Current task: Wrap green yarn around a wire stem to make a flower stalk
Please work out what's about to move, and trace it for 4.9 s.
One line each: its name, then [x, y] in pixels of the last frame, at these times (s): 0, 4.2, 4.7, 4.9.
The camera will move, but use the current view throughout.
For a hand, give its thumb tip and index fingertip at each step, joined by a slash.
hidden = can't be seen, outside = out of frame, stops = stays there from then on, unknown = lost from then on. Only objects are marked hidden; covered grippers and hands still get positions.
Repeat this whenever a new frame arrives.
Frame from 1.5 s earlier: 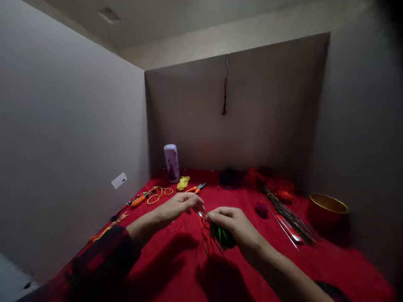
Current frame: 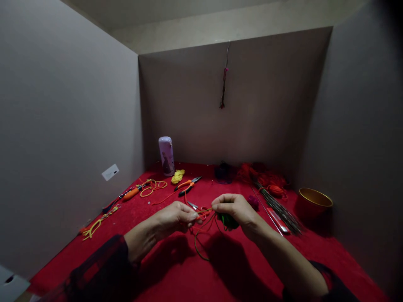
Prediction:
green yarn ball: [229, 220] [244, 207] [228, 206] [231, 200]
green yarn strand: [205, 225] hidden hidden [151, 189]
red-orange yarn strand: [201, 220] hidden hidden [137, 160]
right hand: [213, 206]/[214, 208] [241, 213]/[234, 205] [227, 207]/[221, 204] [232, 192]/[222, 190]

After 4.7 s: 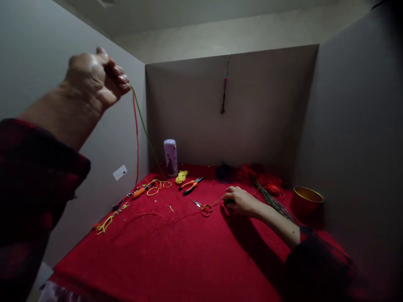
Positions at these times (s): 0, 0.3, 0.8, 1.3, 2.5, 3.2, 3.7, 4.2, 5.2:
green yarn ball: [230, 204] [233, 196] stops
green yarn strand: hidden [165, 185] [209, 185] [196, 162] [217, 209] [216, 208] [218, 207] [217, 207] [230, 179]
red-orange yarn strand: hidden [152, 160] [199, 197] [205, 166] [214, 217] [214, 213] [216, 213] [212, 213] [211, 189]
right hand: [229, 204]/[223, 201] [234, 189]/[224, 188] [199, 151]/[189, 155] [226, 170]/[226, 184] [228, 202]/[230, 210] [218, 211]/[220, 207] [220, 209]/[220, 207] [223, 204]/[223, 208] [242, 169]/[238, 169]

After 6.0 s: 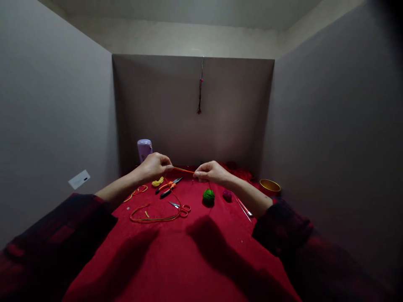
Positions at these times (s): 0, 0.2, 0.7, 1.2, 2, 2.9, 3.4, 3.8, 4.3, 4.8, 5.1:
green yarn strand: [186, 171] [181, 177] [188, 179] [186, 178] [183, 177] [180, 176] [180, 176] [181, 182] [182, 181] [184, 178] [180, 169]
red-orange yarn strand: [173, 170] [154, 216] [168, 213] [164, 216] [171, 214] stops
left hand: [174, 168]/[172, 172] [171, 176]/[170, 179] [187, 184]/[189, 184] [182, 180]/[182, 183] [186, 177]/[185, 178] [185, 173]/[180, 180] [185, 176]/[181, 182] [188, 182]/[180, 188] [188, 183]/[182, 188] [190, 182]/[183, 189] [183, 171]/[181, 173]
right hand: [194, 174]/[194, 178] [192, 176]/[193, 180] [189, 178]/[191, 181] [193, 177]/[191, 180] [183, 182]/[182, 189] [179, 176]/[182, 177] [184, 174]/[185, 180] [185, 178]/[184, 182] [184, 179]/[183, 182] [187, 173]/[183, 174] [180, 180]/[177, 180]

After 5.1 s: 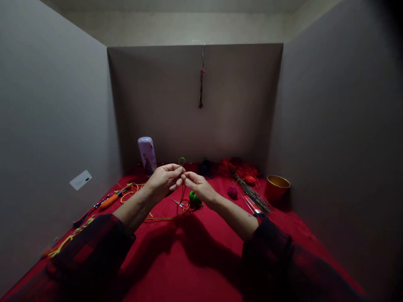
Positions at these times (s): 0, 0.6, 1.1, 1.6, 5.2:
green yarn strand: [183, 168] [178, 168] [168, 171] [160, 219] [165, 258]
red-orange yarn strand: [173, 216] [171, 218] [172, 217] [159, 164] [129, 211]
left hand: [186, 169]/[183, 172] [181, 169]/[180, 170] [170, 174]/[170, 176] [155, 229]/[149, 241] [160, 290]/[156, 298]
right hand: [183, 179]/[180, 179] [182, 186]/[179, 188] [194, 175]/[193, 176] [157, 126]/[155, 126] [142, 132]/[140, 141]

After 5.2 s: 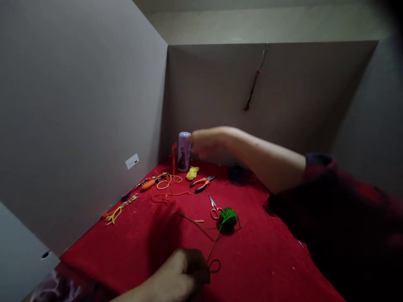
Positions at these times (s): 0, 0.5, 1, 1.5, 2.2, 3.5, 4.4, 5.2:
green yarn ball: [227, 220] [227, 220] [227, 220] [227, 220] [225, 249] [189, 208] hidden [180, 191]
green yarn strand: [212, 252] [228, 236] [241, 213] [254, 166] [247, 177] [246, 236] [226, 204] [232, 209]
left hand: [208, 281]/[205, 288] [236, 219]/[227, 228] [249, 206]/[236, 213] [264, 164]/[250, 173] [251, 178]/[243, 184] [223, 200]/[215, 202] [201, 197]/[197, 200] [192, 193]/[195, 190]
right hand: [198, 125]/[193, 134] [249, 192]/[224, 198] [246, 197]/[247, 205] [261, 159]/[253, 153] [264, 156]/[261, 168] [269, 200]/[268, 197] [250, 206]/[252, 217] [202, 196]/[198, 199]

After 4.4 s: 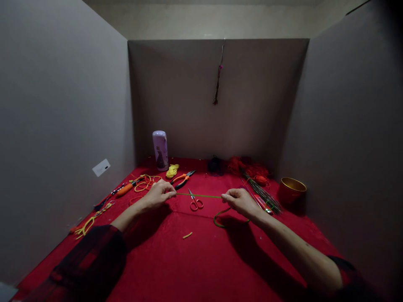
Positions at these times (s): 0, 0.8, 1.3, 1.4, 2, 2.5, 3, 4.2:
green yarn ball: hidden [159, 191] [167, 196] [171, 197] hidden hidden hidden [181, 207]
green yarn strand: [201, 196] [209, 200] [182, 191] [185, 191] [211, 203] [209, 202] [209, 204] [220, 199]
left hand: [177, 194]/[174, 198] [169, 192]/[172, 188] [173, 193]/[176, 190] [180, 193]/[180, 196] [209, 190]/[204, 195] [212, 188]/[208, 192] [213, 193]/[211, 194] [219, 201]/[212, 207]
right hand: [222, 194]/[224, 203] [179, 193]/[176, 196] [187, 191]/[188, 197] [191, 191]/[192, 198] [214, 200]/[213, 205] [215, 195]/[212, 200] [210, 197]/[206, 203] [208, 208]/[205, 213]

